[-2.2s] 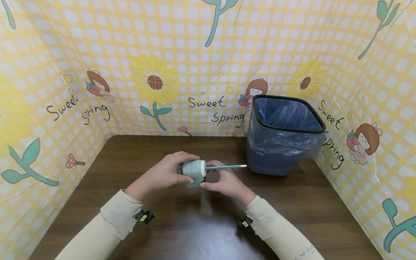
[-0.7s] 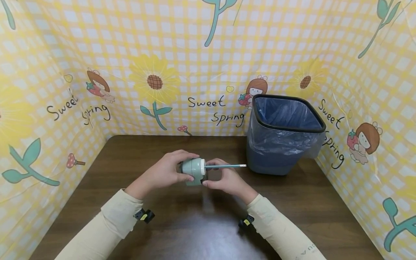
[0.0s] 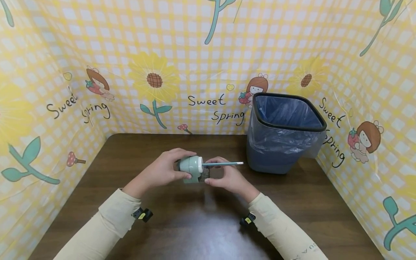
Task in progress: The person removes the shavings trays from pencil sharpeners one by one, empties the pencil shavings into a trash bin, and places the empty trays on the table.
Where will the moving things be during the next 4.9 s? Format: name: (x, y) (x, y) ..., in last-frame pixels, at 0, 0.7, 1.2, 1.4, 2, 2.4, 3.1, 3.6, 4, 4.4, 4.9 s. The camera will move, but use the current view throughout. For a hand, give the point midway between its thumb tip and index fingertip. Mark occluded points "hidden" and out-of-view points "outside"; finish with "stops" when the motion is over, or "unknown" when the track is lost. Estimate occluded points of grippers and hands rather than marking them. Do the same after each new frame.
green pencil sharpener with inserted pencil: (190, 168) (189, 168) (188, 168) (188, 167) (186, 166) (185, 165) (184, 163) (183, 162) (182, 163) (181, 164) (181, 166)

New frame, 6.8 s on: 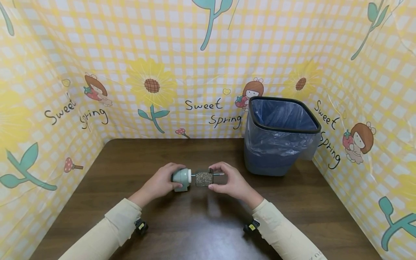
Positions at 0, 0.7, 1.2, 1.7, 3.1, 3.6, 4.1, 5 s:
clear plastic shavings tray: (204, 178) (205, 178) (207, 176) (209, 173) (216, 159) (219, 152) (223, 147) (231, 128)
right hand: (202, 177) (203, 177) (205, 175) (208, 172) (214, 158) (217, 152) (222, 146) (230, 127)

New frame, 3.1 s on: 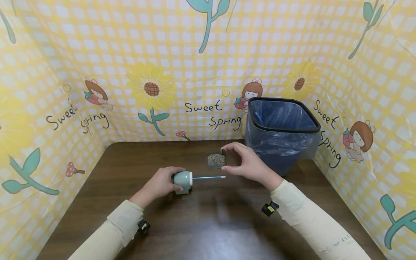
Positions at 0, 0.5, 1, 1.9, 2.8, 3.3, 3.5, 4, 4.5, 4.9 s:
clear plastic shavings tray: (216, 160) (219, 154) (223, 149) (231, 129) (248, 112) (256, 106) (259, 106) (267, 103) (273, 98) (275, 93)
right hand: (215, 159) (218, 153) (222, 147) (230, 128) (248, 112) (255, 108) (258, 107) (265, 103) (270, 99) (273, 94)

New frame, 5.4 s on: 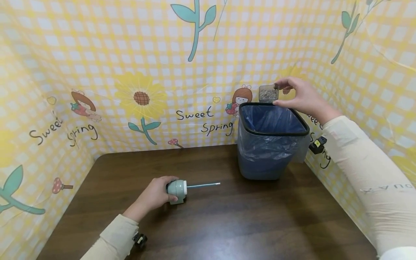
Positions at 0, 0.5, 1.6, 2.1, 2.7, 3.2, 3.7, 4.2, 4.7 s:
clear plastic shavings tray: (268, 93) (271, 92) (274, 92) (275, 92) stops

